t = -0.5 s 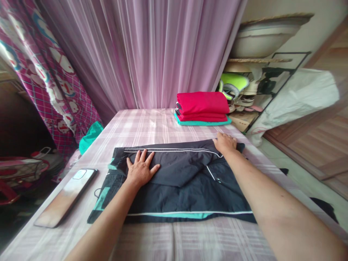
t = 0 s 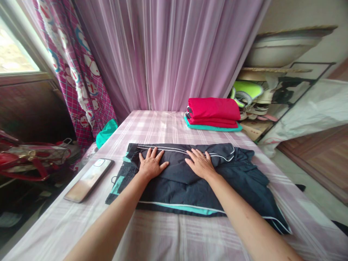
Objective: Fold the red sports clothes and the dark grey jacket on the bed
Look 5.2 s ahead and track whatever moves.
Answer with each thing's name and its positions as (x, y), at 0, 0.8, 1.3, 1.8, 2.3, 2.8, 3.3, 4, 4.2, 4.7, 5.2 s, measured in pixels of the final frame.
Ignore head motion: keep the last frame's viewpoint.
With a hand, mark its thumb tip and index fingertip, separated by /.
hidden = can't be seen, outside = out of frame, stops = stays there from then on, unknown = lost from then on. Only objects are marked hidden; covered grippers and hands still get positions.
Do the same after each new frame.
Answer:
dark grey jacket: (188, 181) (188, 180) (185, 177) (185, 175) (184, 178) (164, 150) (151, 157) (171, 164) (171, 164) (173, 171) (172, 171)
left hand: (169, 162)/(164, 151) (148, 158)/(142, 150) (133, 156)/(133, 150) (131, 149)/(128, 145) (134, 152)/(134, 143) (117, 160)/(113, 159) (113, 162)/(113, 163) (146, 185)/(143, 180) (148, 187)/(144, 172) (136, 188)/(145, 176) (137, 194)/(150, 191)
right hand: (186, 160)/(186, 153) (188, 165)/(188, 155) (220, 167)/(219, 159) unknown

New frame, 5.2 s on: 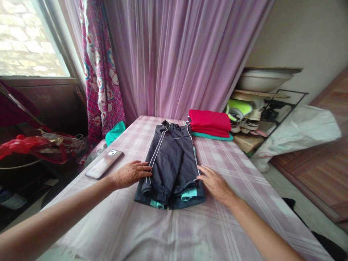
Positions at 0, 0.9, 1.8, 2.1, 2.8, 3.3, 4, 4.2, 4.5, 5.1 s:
dark grey jacket: (172, 163) (172, 149) (171, 162) stops
left hand: (142, 177)/(153, 177) (152, 152)/(150, 152) (146, 165)/(142, 162) (151, 154)/(148, 146) (159, 159)/(159, 151) (166, 166)/(164, 155) (148, 168)/(149, 160) (150, 171)/(152, 162) (166, 189)/(166, 173) (151, 183)/(152, 172)
right hand: (204, 180)/(196, 179) (194, 155)/(196, 153) (194, 174)/(196, 167) (191, 158)/(195, 154) (186, 161)/(188, 152) (178, 168)/(180, 158) (191, 173)/(189, 164) (190, 176)/(188, 166) (180, 192)/(179, 176) (195, 190)/(190, 178)

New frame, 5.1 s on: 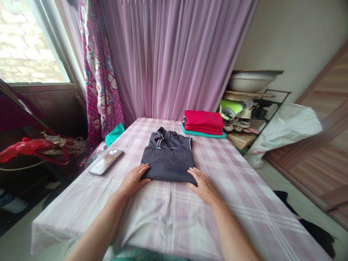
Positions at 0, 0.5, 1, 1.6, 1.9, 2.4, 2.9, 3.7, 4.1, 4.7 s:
dark grey jacket: (169, 157) (169, 152) (168, 151) (169, 149) (168, 153) stops
left hand: (151, 178)/(151, 168) (147, 146)/(142, 147) (153, 139)/(148, 131) (162, 135)/(162, 131) (166, 141)/(166, 138) unknown
right hand: (191, 182)/(186, 172) (193, 148)/(195, 145) (185, 143)/(188, 138) (176, 137)/(177, 132) (167, 144)/(168, 140) (180, 150)/(183, 146) (188, 152)/(195, 152) (185, 150)/(188, 144) (181, 155)/(184, 150) (164, 142)/(167, 135)

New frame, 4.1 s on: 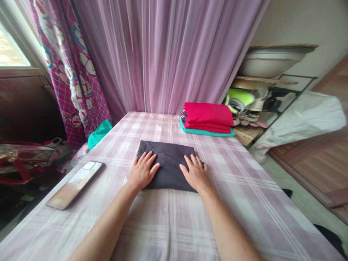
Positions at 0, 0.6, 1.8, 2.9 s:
left hand: (158, 164)/(156, 155) (129, 152)/(134, 153) (135, 154)/(136, 155) (137, 155)/(137, 157)
right hand: (182, 165)/(185, 156) (159, 150)/(162, 139) (165, 153)/(165, 149) (166, 147)/(166, 149)

